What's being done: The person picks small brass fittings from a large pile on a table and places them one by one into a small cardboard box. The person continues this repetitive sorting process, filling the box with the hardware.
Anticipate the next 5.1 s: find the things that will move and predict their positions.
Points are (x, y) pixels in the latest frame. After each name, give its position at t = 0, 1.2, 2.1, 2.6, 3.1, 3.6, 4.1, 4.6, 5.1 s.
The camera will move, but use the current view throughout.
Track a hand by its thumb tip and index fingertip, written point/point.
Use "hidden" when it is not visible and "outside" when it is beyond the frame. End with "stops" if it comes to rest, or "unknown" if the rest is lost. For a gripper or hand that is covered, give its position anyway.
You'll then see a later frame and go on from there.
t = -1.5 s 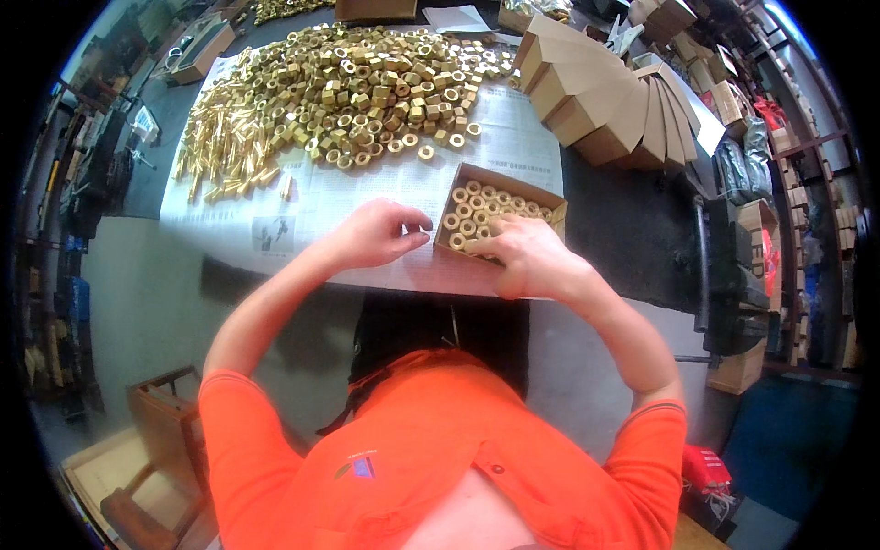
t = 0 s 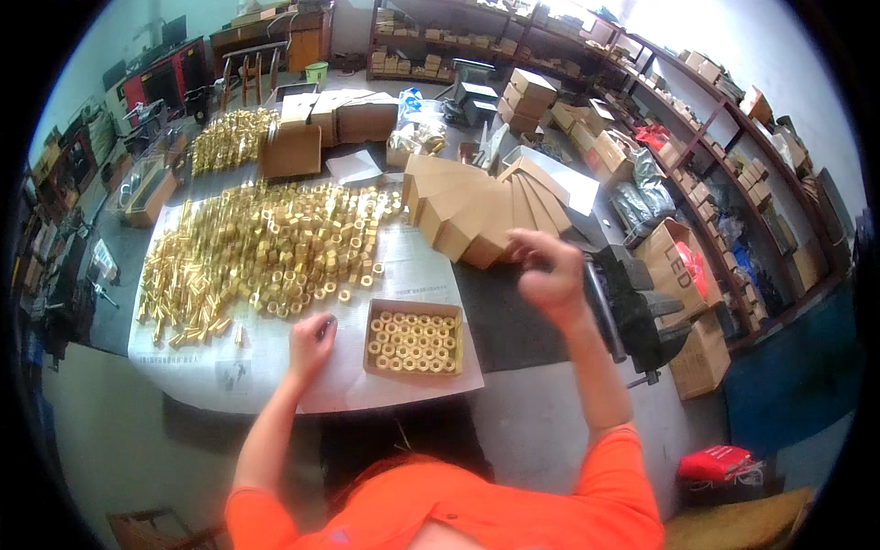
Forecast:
white paper sheet: (353, 166) (353, 166) (348, 169) (330, 250) (346, 283) (404, 299) (418, 333) (416, 344) (416, 344)
left hand: (335, 323)/(334, 320) (350, 332)/(348, 326) (347, 326)/(344, 322) (320, 272)/(317, 251) (322, 304)/(318, 275) (359, 305)/(356, 278) (380, 343)/(383, 320) (376, 352)/(373, 349) (386, 335)/(387, 332)
right hand: (529, 272)/(510, 235) (373, 195)/(374, 180) (364, 191)/(370, 183) (374, 274)/(338, 260) (386, 313)/(342, 297) (475, 324)/(442, 302) (465, 346)/(455, 332) (457, 346)/(459, 341) (427, 383)/(404, 339)

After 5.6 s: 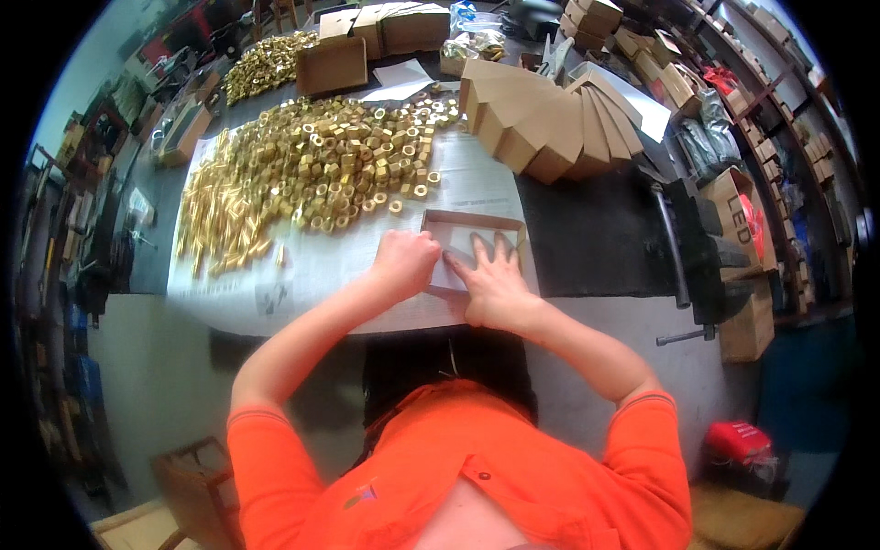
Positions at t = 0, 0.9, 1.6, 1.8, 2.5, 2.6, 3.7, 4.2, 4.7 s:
brass hex nut: (396, 206) (399, 206) (474, 220) (514, 235) hidden hidden (512, 235) stops
brass hex nut: (419, 190) (419, 190) (419, 190) (419, 190) (419, 190) (419, 190) hidden (383, 249) hidden
left hand: (426, 262)/(423, 262) (403, 214)/(394, 205) (473, 229)/(463, 224) (503, 243)/(496, 239) (501, 246)/(504, 237) (501, 246)/(505, 236) (435, 188)/(428, 184) (388, 240)/(376, 255) (390, 245)/(379, 238)
right hand: (468, 306)/(452, 253) (489, 327)/(468, 285) (495, 341)/(491, 314) stops

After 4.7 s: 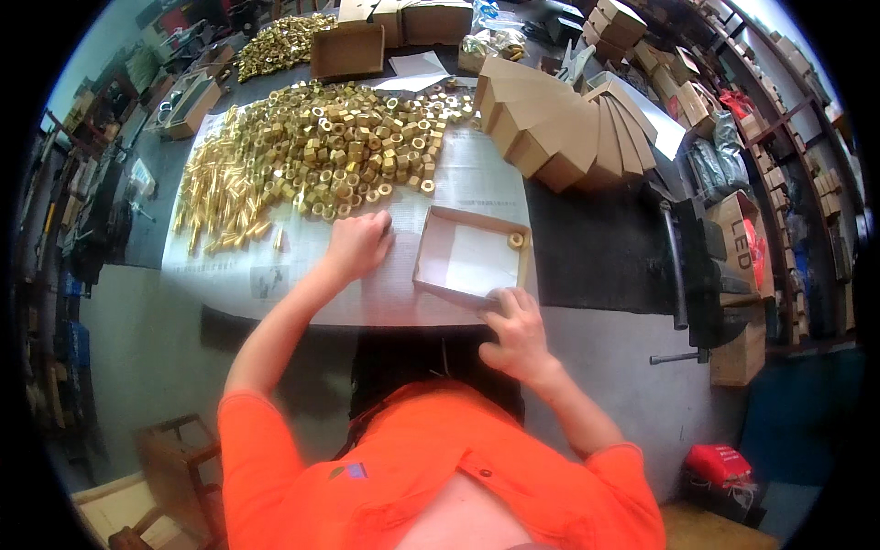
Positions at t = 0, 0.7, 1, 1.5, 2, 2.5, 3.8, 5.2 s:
brass hex nut: (428, 186) (428, 186) (428, 186) (429, 185) (429, 185) hidden (487, 231) (487, 231)
left hand: (389, 237)/(379, 230) (488, 244)/(489, 235) (492, 247)/(496, 234) (448, 184)/(447, 178) (426, 194)/(425, 186) (447, 214)/(447, 206) (473, 220)/(471, 210) (460, 244)/(469, 229)

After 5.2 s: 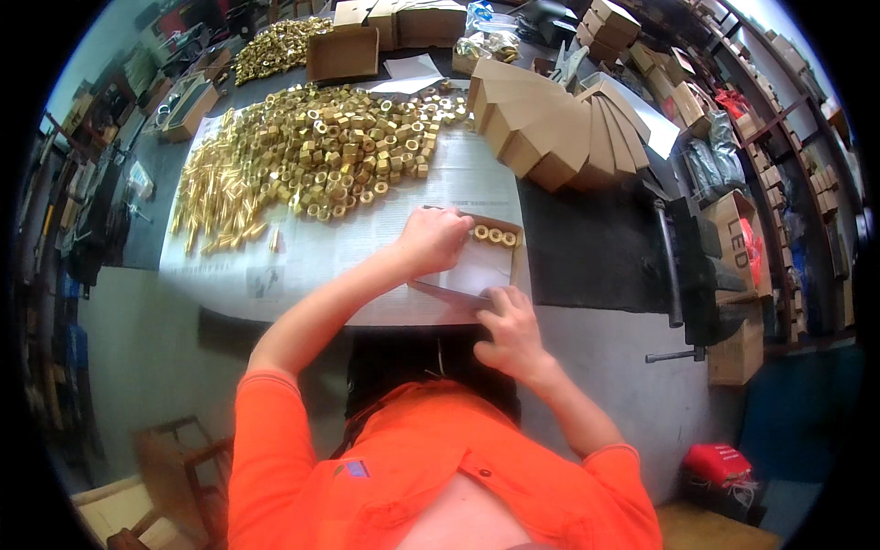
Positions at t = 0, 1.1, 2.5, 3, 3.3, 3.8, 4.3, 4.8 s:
brass hex nut: (381, 187) (429, 194) hidden hidden (453, 226) stops
brass hex nut: (367, 197) (367, 197) (367, 197) (367, 197) (376, 196) (391, 196) hidden hidden
left hand: (455, 244)/(464, 230) (441, 197)/(441, 190) (446, 236)/(445, 234) (449, 233)/(447, 228) (373, 199)/(363, 198) (392, 206)/(386, 202) (431, 236)/(429, 233) (434, 233)/(437, 228)

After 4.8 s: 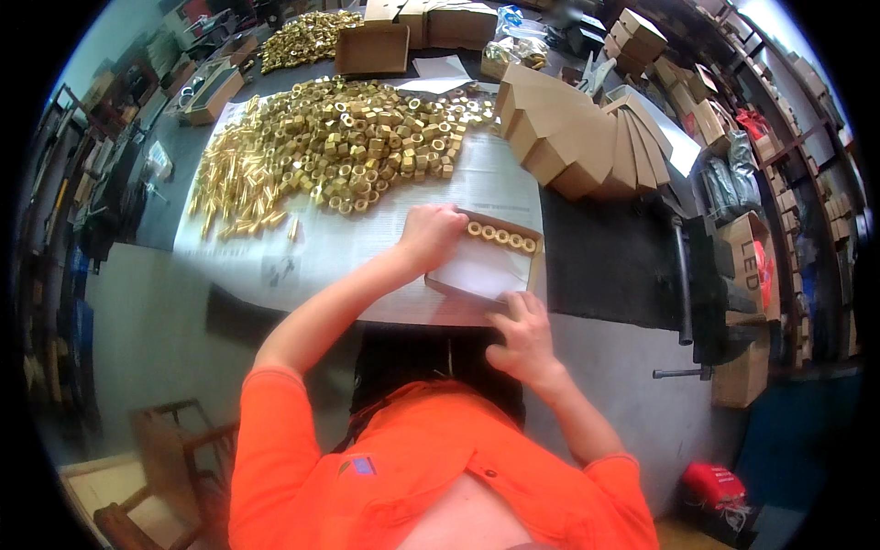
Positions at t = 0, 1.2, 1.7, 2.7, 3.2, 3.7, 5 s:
brass hex nut: hidden (429, 212) (445, 239) (449, 233) stops
brass hex nut: hidden hidden hidden (373, 193) (382, 244) hidden hidden
left hand: (454, 234)/(457, 229) (427, 219)/(427, 210) (445, 242)/(449, 234) (372, 196)/(362, 191) (386, 228)/(380, 243) (388, 237)/(377, 231) (454, 248)/(453, 245)
right hand: (497, 344)/(494, 316) (497, 345)/(496, 319) (496, 344)/(494, 318) (498, 344)/(494, 317) (497, 345)/(494, 319) (580, 263)/(579, 244) (561, 253)/(563, 246)

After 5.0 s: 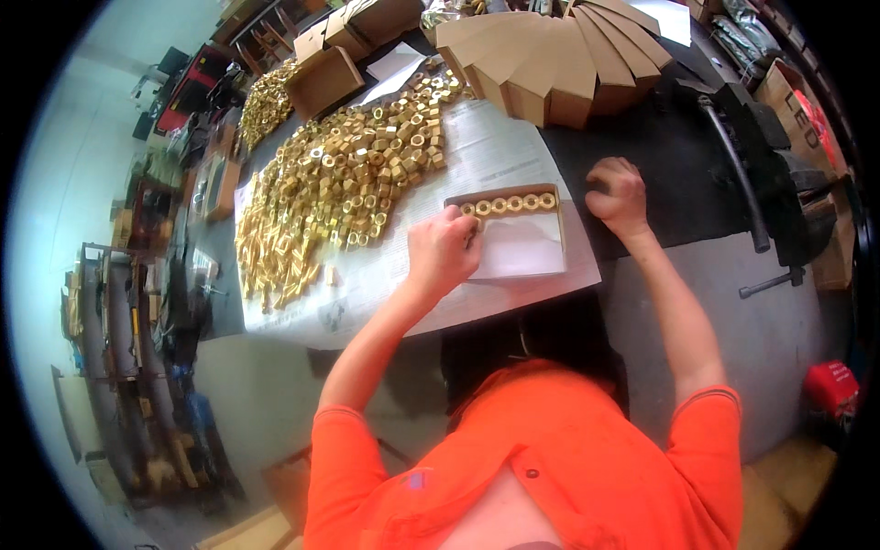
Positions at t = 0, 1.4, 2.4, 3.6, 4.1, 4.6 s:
brass hex nut: hidden (365, 240) (370, 256) (497, 218) (497, 218) hidden
brass hex nut: hidden hidden hidden hidden (376, 229) (504, 227)
left hand: (476, 234)/(474, 230) (376, 240)/(367, 241) (381, 252)/(375, 251) (396, 216)/(389, 214) (385, 233)/(375, 229) (504, 235)/(495, 230)

